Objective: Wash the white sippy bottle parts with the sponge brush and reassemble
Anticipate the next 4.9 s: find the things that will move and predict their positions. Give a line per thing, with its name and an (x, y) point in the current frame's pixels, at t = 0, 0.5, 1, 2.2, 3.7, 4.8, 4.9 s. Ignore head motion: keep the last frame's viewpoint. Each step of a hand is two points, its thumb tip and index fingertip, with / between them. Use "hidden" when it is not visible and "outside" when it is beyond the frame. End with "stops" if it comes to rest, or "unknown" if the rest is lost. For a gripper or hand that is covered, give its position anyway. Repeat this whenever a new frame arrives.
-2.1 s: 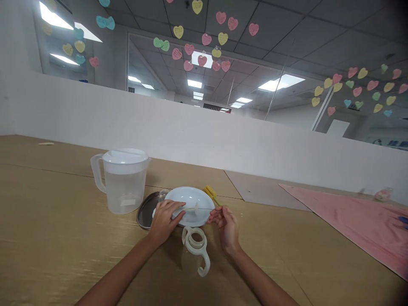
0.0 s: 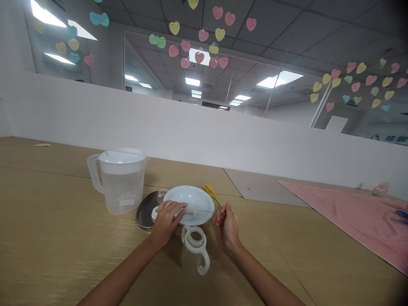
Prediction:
thin wire straw brush: (204, 212) (210, 208) (208, 210) (202, 214) (208, 209) (213, 214) (212, 214)
left hand: (185, 211)/(187, 209) (185, 211)/(186, 208) (183, 211)/(184, 212) (184, 211)/(185, 213) (187, 210)/(190, 210) (177, 202)/(180, 202) (178, 202)/(181, 202)
right hand: (227, 202)/(222, 213) (235, 199)/(230, 210) (233, 199)/(228, 212) (223, 204)/(217, 216) (225, 199)/(226, 211) (239, 199)/(238, 210) (237, 200)/(236, 210)

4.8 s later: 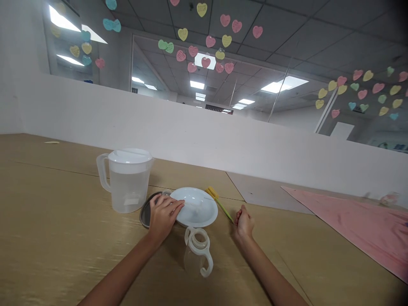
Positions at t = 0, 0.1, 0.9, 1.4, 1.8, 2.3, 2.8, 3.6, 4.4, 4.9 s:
thin wire straw brush: (215, 217) (214, 217) (213, 213) (211, 210) (217, 210) (209, 214) (212, 211) (198, 210) stops
clear nipple with straw: (187, 207) (187, 206) (184, 211) (188, 214) (187, 214) (189, 217) (189, 216) (193, 215) (220, 206) (218, 214)
left hand: (182, 204)/(185, 203) (182, 204)/(185, 204) (180, 208)/(182, 212) (185, 211)/(186, 216) (184, 211)/(185, 216) (186, 215)/(189, 218) (185, 215)/(188, 216) (185, 217)/(178, 230) (176, 206)/(179, 209) (158, 200)/(162, 199)

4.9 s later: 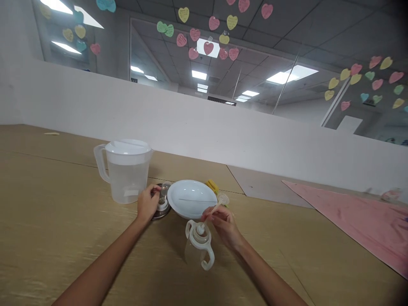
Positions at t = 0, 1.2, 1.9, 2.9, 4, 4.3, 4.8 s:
clear nipple with straw: (217, 207) (198, 219) (197, 221) (197, 221) (200, 217) stops
white screw collar ring: (163, 205) (202, 208) (203, 210) (204, 210) (202, 224) stops
sippy bottle with white handles: (198, 245) (198, 245) (198, 245) (198, 245) (197, 239) (198, 238) (197, 236)
left hand: (157, 191)/(161, 191) (190, 213)/(197, 206) (193, 209)/(194, 210) (192, 213)/(196, 210) (200, 243)/(200, 208) (200, 241)/(201, 212) (198, 237)/(195, 215)
right hand: (209, 217)/(209, 219) (208, 211)/(205, 198) (201, 220)/(198, 204) (203, 220)/(203, 203) (204, 230)/(204, 216) (207, 230)/(203, 216) (210, 237)/(206, 228)

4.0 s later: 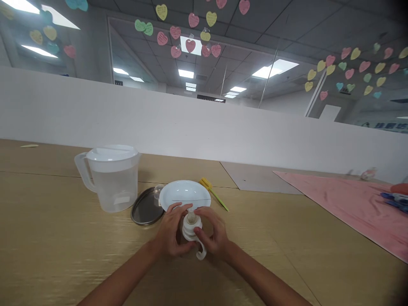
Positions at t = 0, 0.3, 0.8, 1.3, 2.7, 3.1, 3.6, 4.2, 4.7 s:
clear dome cap: (159, 192) (159, 192) (159, 192) (159, 192) (159, 192) (156, 190) (152, 196) (192, 212) (191, 212)
left hand: (194, 242)/(192, 207) (194, 240)/(193, 211) (192, 237)/(188, 215) (195, 238)/(193, 217) (167, 207)/(166, 194) (156, 203)/(164, 188) (156, 198)/(157, 191) (184, 223)/(188, 212) (190, 231)/(191, 208)
right hand: (197, 229)/(195, 215) (199, 229)/(194, 215) (203, 234)/(198, 226) (204, 238)/(198, 225) (200, 224)/(199, 209) (201, 230)/(198, 208) (200, 230)/(197, 208) (194, 232)/(201, 203) (197, 232)/(198, 209)

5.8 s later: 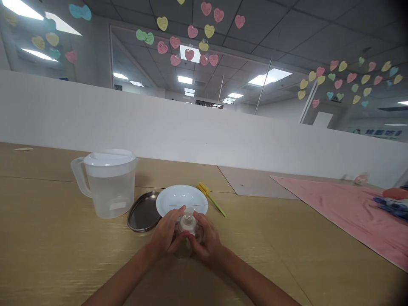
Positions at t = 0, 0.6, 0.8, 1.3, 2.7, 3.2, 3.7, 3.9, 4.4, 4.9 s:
clear nipple with straw: (189, 219) (189, 219) (189, 219) (190, 219) (203, 227) (198, 220) (199, 218) stops
white screw collar ring: (188, 225) (189, 225) (189, 224) (189, 224) (202, 232) (196, 227) (196, 225) stops
sippy bottle with white handles: (187, 241) (188, 240) (188, 240) (188, 238) (198, 241) (195, 239) stops
clear dome cap: (188, 218) (189, 217) (189, 218) (190, 216) (207, 216) (198, 220) (202, 216) (215, 207) (201, 204) (175, 204)
left hand: (185, 231)/(184, 207) (186, 231)/(184, 207) (186, 232)/(185, 208) (191, 244)/(187, 209) (193, 243)/(197, 222) (191, 240)/(193, 213) stops
right hand: (192, 236)/(194, 215) (191, 235)/(194, 214) (192, 235)/(196, 215) (195, 235)/(197, 214) (207, 215)/(205, 208) (210, 221)/(199, 213) (202, 230)/(208, 207) (214, 217)/(218, 198) (201, 208)/(204, 193) (201, 211)/(202, 197)

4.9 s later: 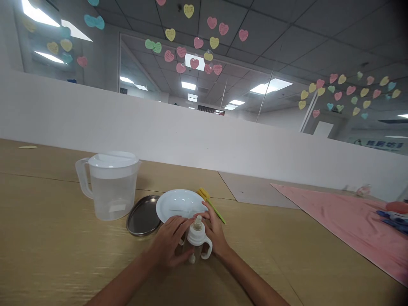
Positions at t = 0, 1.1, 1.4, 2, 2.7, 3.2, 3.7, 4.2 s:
clear nipple with straw: (198, 223) (197, 223) (196, 221) (194, 220) (202, 210) (221, 201) (206, 203) (198, 210)
white screw collar ring: (197, 229) (195, 229) (194, 228) (194, 225) (202, 210) (220, 199) (206, 203) (198, 210)
right hand: (201, 218)/(202, 203) (196, 231)/(197, 214) (201, 225)/(198, 211) (212, 217)/(210, 205) (205, 222)/(209, 205) (219, 209)/(229, 196) (207, 211)/(210, 200) (198, 218)/(199, 204)

